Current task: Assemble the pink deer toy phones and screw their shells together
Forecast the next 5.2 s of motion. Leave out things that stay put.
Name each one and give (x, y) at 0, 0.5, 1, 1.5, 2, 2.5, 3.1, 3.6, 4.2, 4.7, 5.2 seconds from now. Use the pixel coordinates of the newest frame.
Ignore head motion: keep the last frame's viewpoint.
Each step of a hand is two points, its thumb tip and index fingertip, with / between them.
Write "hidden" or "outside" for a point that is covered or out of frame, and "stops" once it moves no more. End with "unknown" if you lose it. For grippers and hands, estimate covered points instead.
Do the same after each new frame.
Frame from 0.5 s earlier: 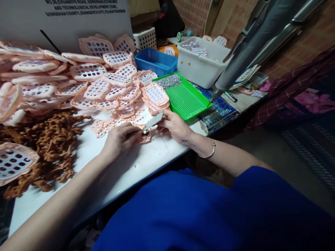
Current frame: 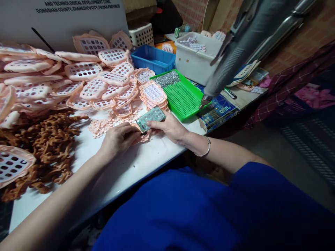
green circuit board: (151, 119) (156, 127) (157, 135) (156, 136) (149, 125) (143, 124) (138, 127) (137, 126) (135, 128) stops
left hand: (139, 132)/(140, 135) (138, 133)/(139, 136) (142, 133)/(139, 137) (137, 142)/(141, 141) (142, 146)/(144, 144) stops
right hand: (139, 124)/(148, 117) (149, 131)/(154, 128) (154, 135)/(155, 137) (154, 137)/(155, 138) (147, 132)/(149, 122) (143, 125)/(137, 113) (139, 125)/(132, 116) (139, 125)/(134, 124) (138, 125)/(126, 124) (137, 125)/(123, 123) (137, 125)/(133, 126)

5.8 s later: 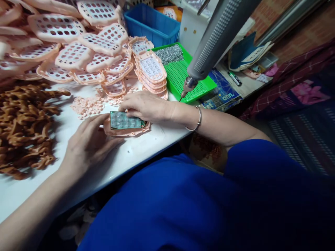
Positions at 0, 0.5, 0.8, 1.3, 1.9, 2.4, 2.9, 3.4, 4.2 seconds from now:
pink toy phone back shell: (127, 128) (125, 132) (126, 132) (126, 132) (126, 132) (126, 132) (126, 127) (139, 125) (162, 122)
green circuit board: (127, 121) (129, 125) (129, 126) (128, 129) (129, 128) (129, 129) (128, 125) (136, 124) (160, 121)
grey electric screwdriver: (222, 33) (222, 33) (222, 33) (222, 33) (222, 33) (222, 33) (222, 33) (222, 33) (264, 9)
left hand: (119, 136)/(113, 112) (125, 139)/(106, 114) (123, 140)/(106, 115) (125, 141)/(107, 114) (125, 141)/(107, 115) (123, 141)/(108, 115) (134, 137)/(139, 130) (128, 141)/(142, 127) (154, 137)/(170, 125)
right hand: (123, 114)/(121, 116) (128, 131)/(122, 120) (127, 133)/(121, 121) (129, 137)/(121, 126) (129, 133)/(122, 125) (130, 133)/(126, 126) (132, 131)/(121, 123) (220, 8)/outside (216, 33)/(204, 39)

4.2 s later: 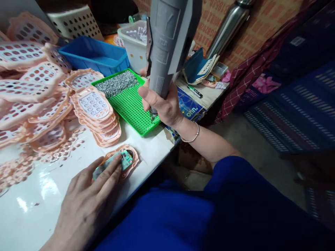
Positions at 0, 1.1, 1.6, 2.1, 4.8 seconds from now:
left hand: (110, 187)/(126, 168) (116, 180)/(121, 169) (115, 181)/(122, 168) (110, 183)/(123, 165) unknown

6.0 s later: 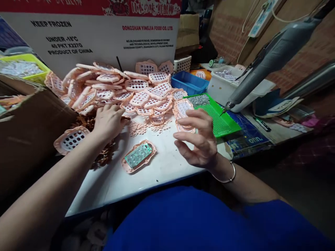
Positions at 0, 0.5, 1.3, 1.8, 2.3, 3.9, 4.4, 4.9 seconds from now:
pink toy phone back shell: (139, 156) (139, 156) (149, 155) (151, 155) (151, 155) (156, 156) (158, 132) (177, 121)
green circuit board: (139, 155) (139, 155) (151, 155) (153, 154) (152, 154) (156, 157) (160, 134) hidden
brown plastic antlers: hidden (111, 103) (157, 141) (159, 141) (160, 143) (165, 150) (158, 118) (168, 105)
left hand: (133, 115)/(127, 117) (116, 104)/(110, 106) (155, 159)/(149, 146) (158, 159)/(152, 145) (158, 159)/(152, 143) (161, 166)/(155, 142) (165, 135)/(152, 117) unknown
right hand: (174, 136)/(170, 130) (170, 137)/(166, 139) (159, 148)/(162, 146) (160, 150)/(164, 148) (160, 152)/(164, 150) (159, 144)/(164, 142) (156, 148)/(152, 121) (167, 132)/(173, 105)

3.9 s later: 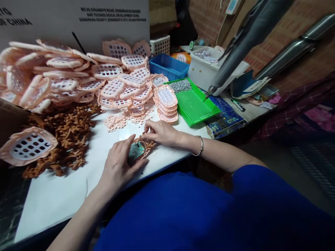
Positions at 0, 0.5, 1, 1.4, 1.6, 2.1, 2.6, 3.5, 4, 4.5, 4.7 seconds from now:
pink toy phone back shell: (139, 149) (136, 123) (156, 108) (168, 89) (163, 91) (161, 93) (160, 93) (161, 91) (146, 127) (144, 132) (144, 133)
green circuit board: (137, 150) (135, 125) hidden hidden hidden hidden hidden hidden hidden hidden hidden
brown plastic antlers: (148, 142) (134, 108) (144, 91) hidden hidden hidden hidden hidden (130, 119) (129, 126) (128, 127)
pink toy phone front shell with keypad: (166, 96) (166, 96) (166, 96) (166, 96) (166, 96) (165, 103) (165, 103) (163, 102) (149, 135) (147, 140) (146, 141)
left hand: (145, 158)/(135, 135) (143, 125)/(127, 107) unknown
right hand: (142, 136)/(146, 133) (136, 141)/(129, 111) (147, 122)/(151, 91) (163, 96)/(169, 80) (160, 98)/(166, 86) (156, 100)/(163, 90) (159, 97)/(162, 88) (159, 99)/(160, 83) (145, 143)/(141, 120) (145, 148)/(140, 129) (145, 150)/(138, 130)

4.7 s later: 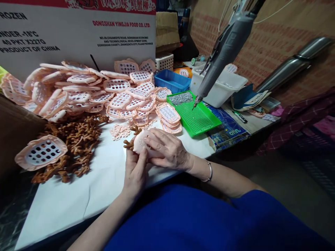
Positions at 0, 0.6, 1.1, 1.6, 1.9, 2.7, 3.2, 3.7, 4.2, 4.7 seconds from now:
pink toy phone back shell: (146, 143) (147, 150) (151, 153) (156, 150) (161, 152) (172, 149) (171, 152) (157, 132) (157, 143) (167, 149)
brown plastic antlers: (132, 137) (136, 146) (142, 147) (149, 139) (164, 144) hidden hidden (154, 108) (140, 132) (163, 126)
pink toy phone front shell with keypad: (148, 151) (150, 157) (160, 159) (166, 158) (171, 158) (186, 155) (185, 159) (175, 138) (176, 148) (190, 151)
left hand: (145, 146)/(141, 135) (146, 157)/(142, 143) (148, 156)/(146, 147) (155, 153)/(150, 149) (160, 155)/(161, 147) (171, 154)/(170, 145) (170, 157)/(169, 151) (153, 132)/(160, 129) (162, 145)/(160, 135) (172, 135)/(166, 134)
right hand: (147, 159)/(141, 140) (145, 146)/(143, 140) (147, 149)/(151, 147) (158, 149)/(158, 141) (160, 151)/(160, 145) (172, 151)/(173, 148) (174, 146)/(175, 142) (168, 146)/(164, 133) (160, 157)/(160, 138) (223, 102)/(227, 80)

